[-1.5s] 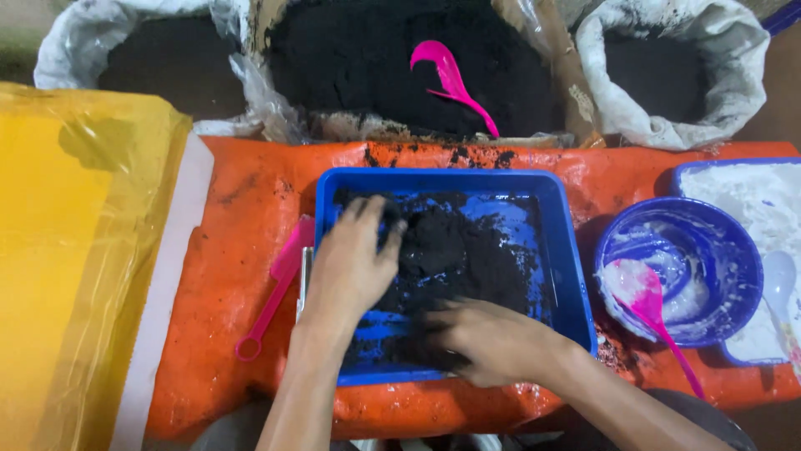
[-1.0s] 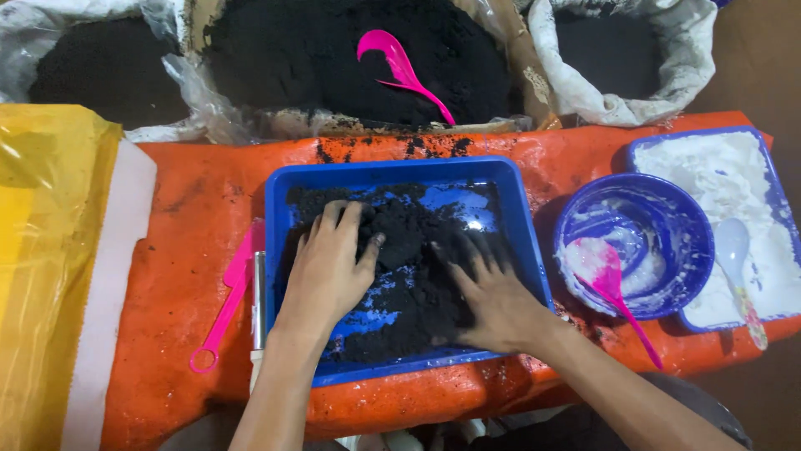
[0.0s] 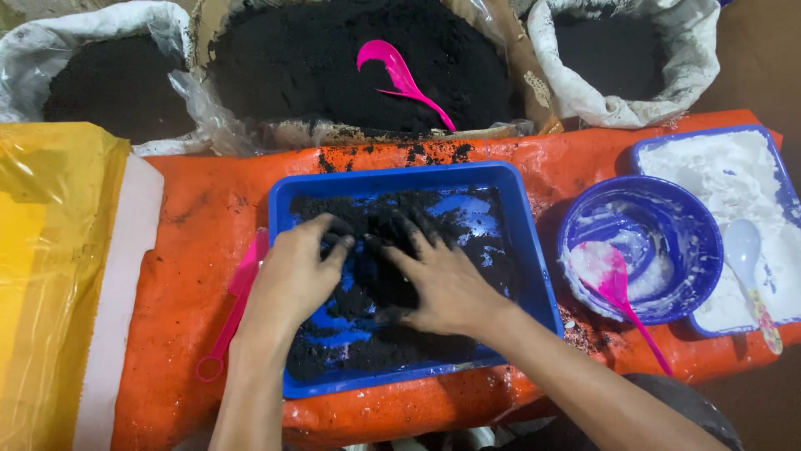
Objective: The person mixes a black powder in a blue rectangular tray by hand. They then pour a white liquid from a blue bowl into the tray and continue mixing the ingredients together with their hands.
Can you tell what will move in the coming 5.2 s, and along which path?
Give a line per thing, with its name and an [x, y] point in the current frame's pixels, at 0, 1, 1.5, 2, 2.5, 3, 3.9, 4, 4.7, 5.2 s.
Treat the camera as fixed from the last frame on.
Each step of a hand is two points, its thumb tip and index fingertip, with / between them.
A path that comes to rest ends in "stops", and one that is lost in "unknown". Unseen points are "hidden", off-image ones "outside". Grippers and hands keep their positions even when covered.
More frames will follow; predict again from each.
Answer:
black powder mixture: [390, 276] [397, 284] [399, 285] [393, 280] [383, 267] [382, 281] [403, 288] [403, 285] [399, 296] [390, 292]
left hand: [349, 248]/[350, 232] [359, 221]/[341, 191] [389, 276]/[387, 243] [374, 261]/[367, 232] [427, 342]/[449, 292] [444, 351]/[455, 345] [317, 235]/[314, 236] [328, 242]/[322, 243] [357, 278]/[352, 241] [368, 287]/[365, 252]
right hand: [389, 314]/[378, 240] [378, 190]/[389, 162] [437, 276]/[426, 253] [389, 274]/[408, 267] [372, 245]/[365, 235] [332, 244]/[316, 203] [359, 399]/[327, 389] [385, 398]/[369, 385] [433, 364]/[429, 260] [402, 327]/[394, 285]

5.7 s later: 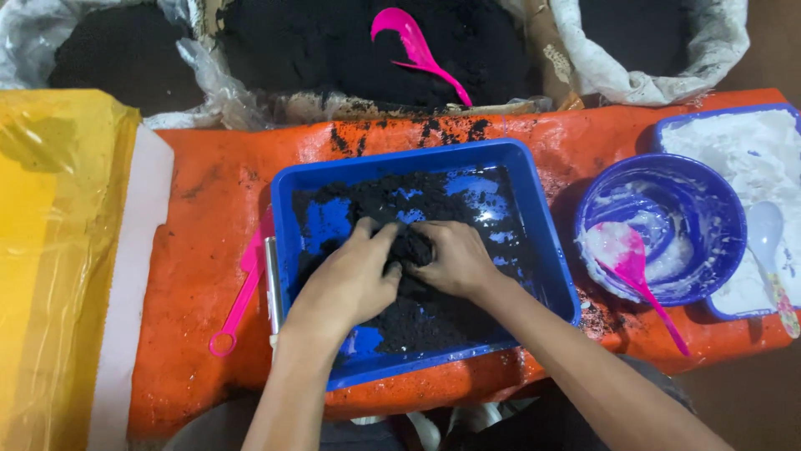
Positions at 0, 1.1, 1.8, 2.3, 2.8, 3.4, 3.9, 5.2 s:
black powder mixture: [408, 263] [437, 265] [456, 253] [453, 262] [444, 260] [448, 264] [443, 265] [441, 263]
left hand: [396, 276]/[396, 230] [443, 237]/[438, 238] [455, 222]/[457, 226] [453, 235]/[453, 238] [444, 256]/[449, 222] [438, 225]/[434, 222] [409, 234]/[427, 250] [387, 207]/[400, 227]
right hand: [411, 271]/[410, 232] [480, 249]/[475, 219] [460, 256]/[476, 183] [471, 261]/[476, 223] [460, 266]/[468, 249] [460, 286]/[463, 237] [440, 260]/[439, 259] [439, 294]/[439, 229]

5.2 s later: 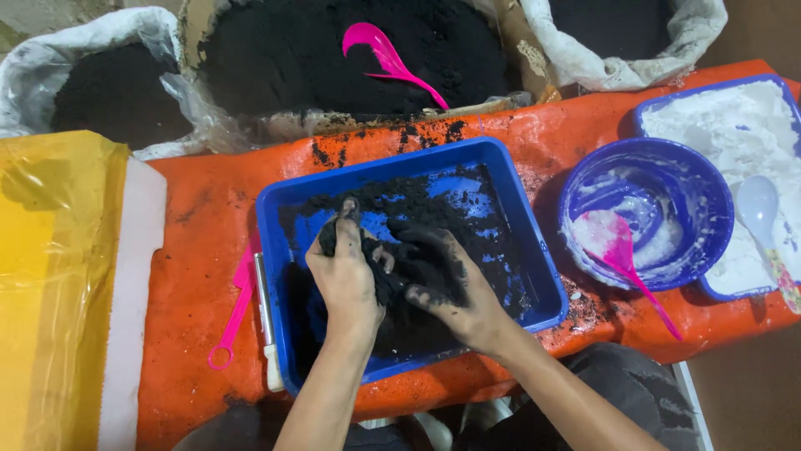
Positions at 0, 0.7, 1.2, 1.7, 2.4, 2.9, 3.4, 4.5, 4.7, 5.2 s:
black powder mixture: [403, 266] [411, 267] [412, 260] [404, 265] [415, 261] [424, 259] [424, 266] [395, 269] [398, 267] [391, 262]
left hand: [352, 216]/[365, 234] [423, 234]/[424, 194] [395, 220]/[390, 204] [344, 201]/[353, 244] [404, 222]/[416, 210] [445, 250]/[442, 241] [424, 244]/[423, 255] [362, 236]/[365, 228] [362, 260]/[361, 236] [363, 227]/[362, 225]
right hand: [395, 296]/[395, 234] [403, 272]/[406, 247] [410, 269]/[417, 209] [405, 294]/[401, 268] [417, 240]/[417, 244] [443, 230]/[440, 197] [453, 230]/[446, 236] [435, 238]/[417, 189] [455, 213]/[444, 163] [413, 284]/[414, 217]

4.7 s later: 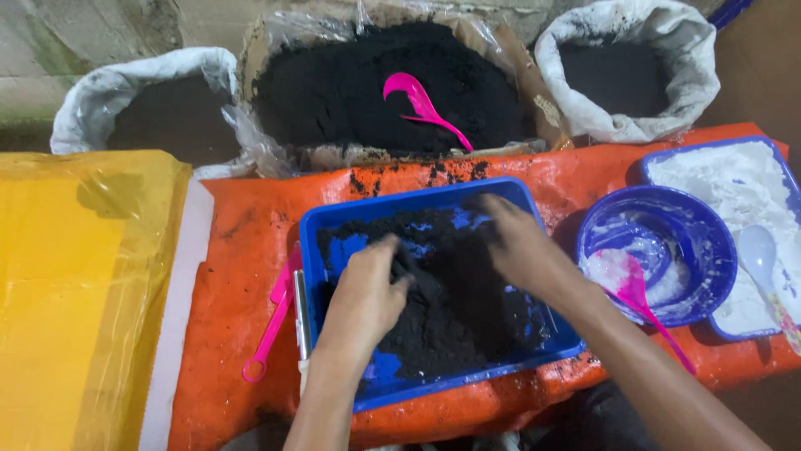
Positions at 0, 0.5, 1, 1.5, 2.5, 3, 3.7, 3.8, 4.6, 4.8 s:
left hand: [408, 281]/[406, 260] [412, 252]/[409, 250] [419, 261]/[402, 253] [409, 264]/[396, 242] [402, 262]/[389, 243] [394, 252]/[388, 239] [405, 248]/[390, 244] [408, 255]/[393, 241] [426, 274]/[417, 257] [415, 266]/[405, 246]
right hand: [487, 245]/[478, 199] [442, 310]/[446, 247] [436, 267]/[430, 248] [453, 296]/[456, 250] [394, 283]/[410, 282] [482, 215]/[476, 210] [421, 287]/[431, 278] [422, 283]/[425, 270] [436, 264]/[431, 243] [444, 289]/[443, 256]

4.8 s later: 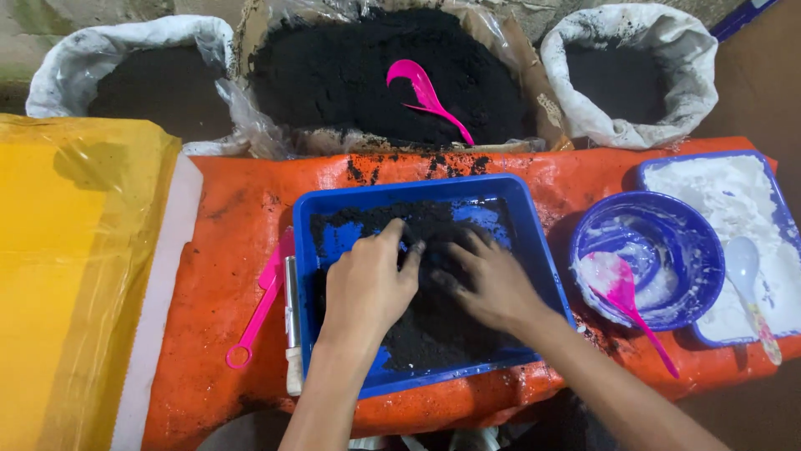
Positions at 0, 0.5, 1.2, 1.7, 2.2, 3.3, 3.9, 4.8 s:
black powder mixture: [428, 286] [424, 294] [422, 283] [423, 273] [422, 279] [411, 272] [406, 268] [414, 282]
left hand: [415, 260]/[405, 239] [417, 258]/[402, 231] [415, 259]/[403, 235] [422, 260]/[409, 250] [414, 262]/[409, 247] [401, 251]/[387, 248] [399, 244]/[388, 234] [377, 240]/[373, 239]
right hand: [441, 284]/[441, 251] [494, 319]/[495, 255] [422, 282]/[421, 252] [414, 246]/[417, 236] [407, 237]/[403, 204] [402, 276]/[412, 285] [365, 252]/[371, 254] [363, 247]/[368, 241]

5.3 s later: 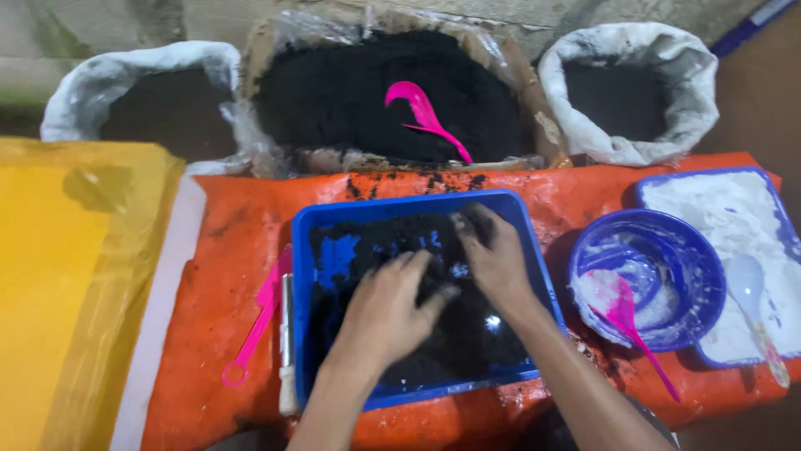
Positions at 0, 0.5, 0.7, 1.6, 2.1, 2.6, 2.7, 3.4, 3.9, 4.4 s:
black powder mixture: [438, 298] [436, 297] [428, 301] [419, 295] [427, 294] [424, 296] [423, 296] [426, 296] [444, 293] [443, 299]
left hand: [443, 299]/[433, 261] [448, 312]/[448, 281] [407, 300]/[407, 270] [429, 276]/[411, 251] [407, 236]/[387, 229] [397, 244]/[403, 282] [390, 245]/[404, 269] [423, 257]/[409, 281] [434, 291]/[426, 287] [440, 301]/[439, 282]
right hand: [454, 224]/[450, 221] [468, 219]/[466, 205] [469, 340]/[475, 272] [444, 309]/[439, 286] [467, 291]/[457, 232] [438, 321]/[442, 263] [418, 331]/[423, 268] [447, 305]/[435, 288] [476, 281]/[469, 264] [458, 289]/[455, 266]

